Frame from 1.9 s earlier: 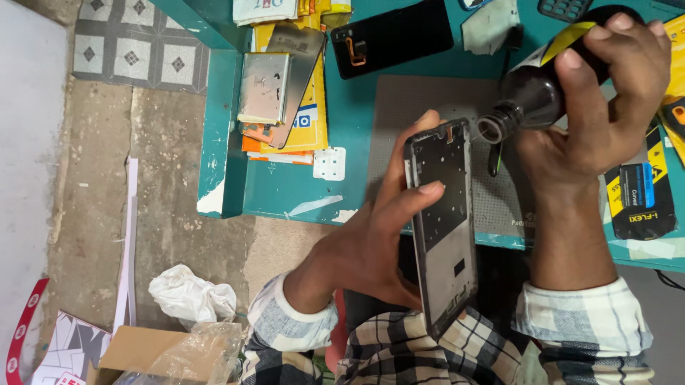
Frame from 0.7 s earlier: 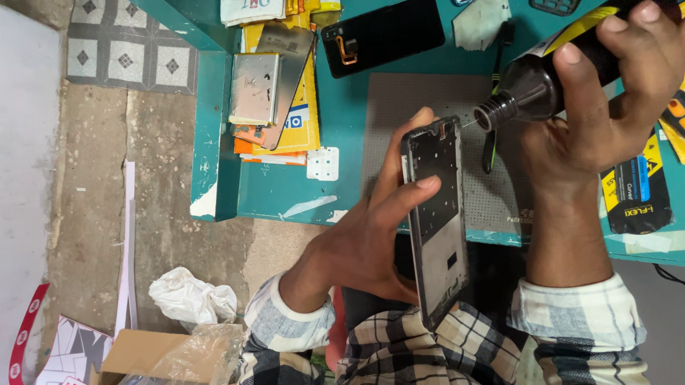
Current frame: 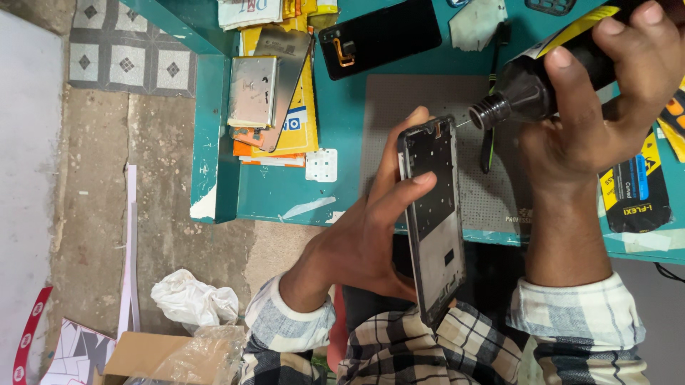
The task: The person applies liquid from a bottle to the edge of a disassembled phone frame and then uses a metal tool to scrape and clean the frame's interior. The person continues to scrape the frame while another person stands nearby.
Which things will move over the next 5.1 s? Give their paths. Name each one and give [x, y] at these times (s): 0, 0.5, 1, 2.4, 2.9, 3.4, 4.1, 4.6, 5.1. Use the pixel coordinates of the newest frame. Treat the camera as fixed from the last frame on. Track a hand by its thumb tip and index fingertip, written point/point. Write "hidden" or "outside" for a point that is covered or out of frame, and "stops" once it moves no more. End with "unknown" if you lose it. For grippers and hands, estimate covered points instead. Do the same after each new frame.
disassembled phone frame: [433, 219] [430, 217] [417, 207] [394, 195] [383, 187] [365, 172] [335, 154] [410, 145] [423, 144]
dark bottle with yellow label: [562, 66] [557, 68] [552, 73] [544, 86] [541, 94] [538, 102] [536, 102] outside hidden
left hand: [446, 301]/[435, 179] [443, 301]/[424, 182] [436, 291]/[397, 166] [429, 271]/[356, 147] [434, 255]/[336, 139] [420, 243]/[308, 125] [420, 218]/[262, 123] [439, 218]/[374, 93] [441, 216]/[413, 90]
right hand: [519, 72]/[546, 61] [513, 80]/[541, 64] [497, 96]/[528, 86] [493, 109]/[502, 116] [489, 113]/[497, 130] [496, 114]/[497, 142] [489, 117]/[501, 139] [569, 16]/outside [610, 49]/[634, 41]

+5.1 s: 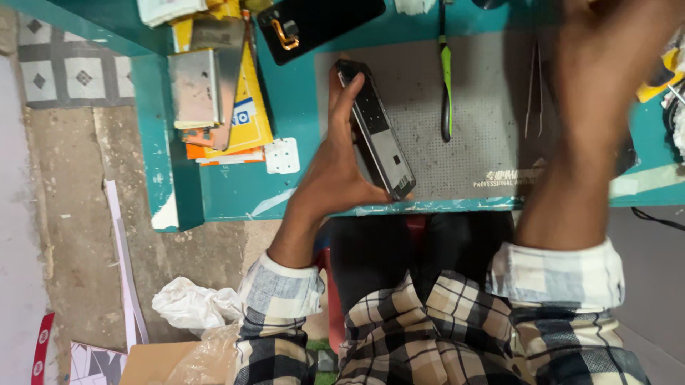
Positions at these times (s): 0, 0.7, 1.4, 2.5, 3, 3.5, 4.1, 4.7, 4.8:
disassembled phone frame: [377, 130] [378, 141] [371, 144] [370, 142] [372, 141] [375, 143] [374, 140] stops
metal tweezers: [534, 86] [469, 141] [460, 79] [407, 42] [404, 45] [397, 48] [396, 52] stops
left hand: [408, 200]/[357, 76] [387, 214]/[364, 86] [384, 212]/[355, 86] [390, 216]/[348, 86] [391, 217]/[350, 85] [397, 217]/[359, 82] stops
right hand: [553, 5]/outside [474, 150]/[469, 133] [428, 93]/[472, 58] [379, 70]/[418, 20] [379, 73]/[421, 22] [373, 75]/[409, 35] [374, 76]/[403, 41] stops

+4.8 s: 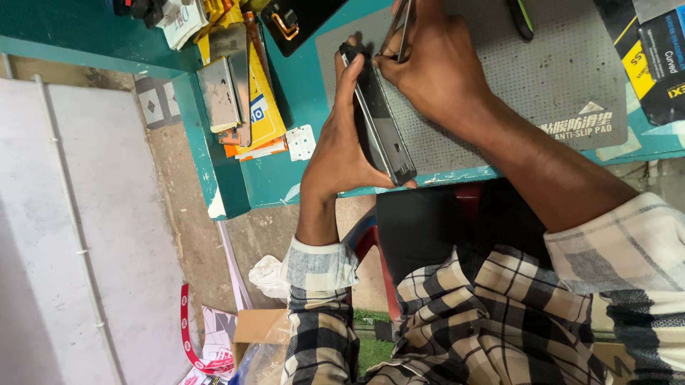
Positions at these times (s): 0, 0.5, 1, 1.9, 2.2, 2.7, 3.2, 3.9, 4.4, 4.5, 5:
metal tweezers: [399, 24] [404, 26] [404, 28] [407, 33] [407, 34] [407, 33] [428, 31] [471, 23] stops
right hand: [383, 54]/[405, 11] [384, 55]/[407, 15] [385, 55]/[408, 18] [387, 65]/[408, 25] [386, 61]/[407, 25] [387, 60]/[408, 28] [404, 67]/[422, 29] [589, 302]/[598, 291] [580, 344]/[576, 331] [578, 345]/[569, 329] [562, 331]/[562, 334]

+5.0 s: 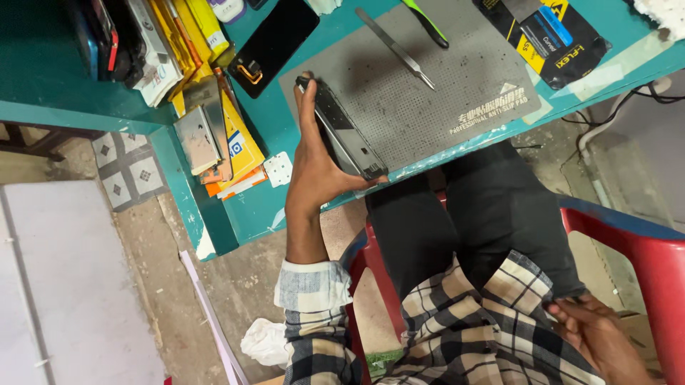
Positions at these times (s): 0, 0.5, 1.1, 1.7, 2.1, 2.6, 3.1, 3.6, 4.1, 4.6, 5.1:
black smartphone with lit screen: hidden hidden hidden hidden hidden hidden hidden outside outside outside [562, 302]
right hand: [566, 305]/[566, 306] [572, 295]/[569, 306] [608, 309]/[590, 309] [575, 316]/[566, 326] [581, 330]/[579, 331] [590, 317]/[585, 316] [677, 300]/[666, 291] outside outside outside outside

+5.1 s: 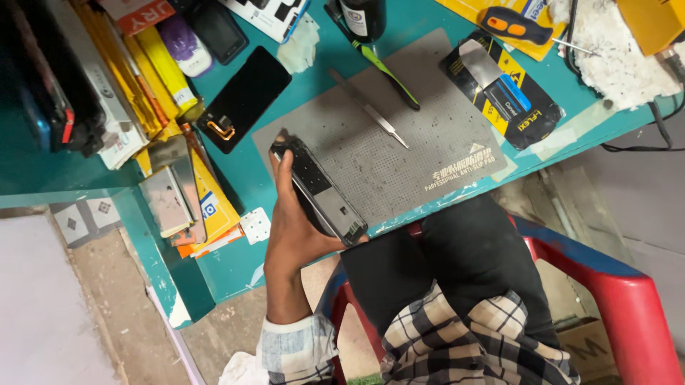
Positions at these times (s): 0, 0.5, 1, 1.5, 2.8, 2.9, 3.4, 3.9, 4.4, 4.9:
black smartphone with lit screen: [550, 371] outside outside [83, 340] [50, 301] [47, 304] [39, 307] outside hidden hidden
right hand: [679, 289]/[647, 279] [553, 276]/[523, 280] outside [65, 328]/[80, 346] [66, 283]/[60, 307] [66, 282]/[61, 302] [63, 279]/[53, 299] [52, 289]/[48, 311] outside [360, 149]/[367, 129]

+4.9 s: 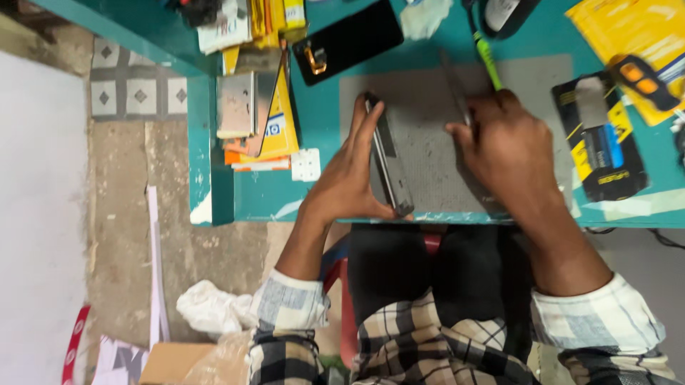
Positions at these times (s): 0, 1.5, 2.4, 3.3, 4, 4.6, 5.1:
metal tweezers: [457, 94] [451, 116] [460, 131] [448, 134] [457, 150] [493, 158] [483, 157]
right hand: [456, 124]/[474, 106] [412, 147]/[436, 129] [411, 154]/[434, 143] [412, 165]/[434, 150] [417, 185]/[434, 170] [443, 184]/[460, 168] [433, 179]/[451, 163]

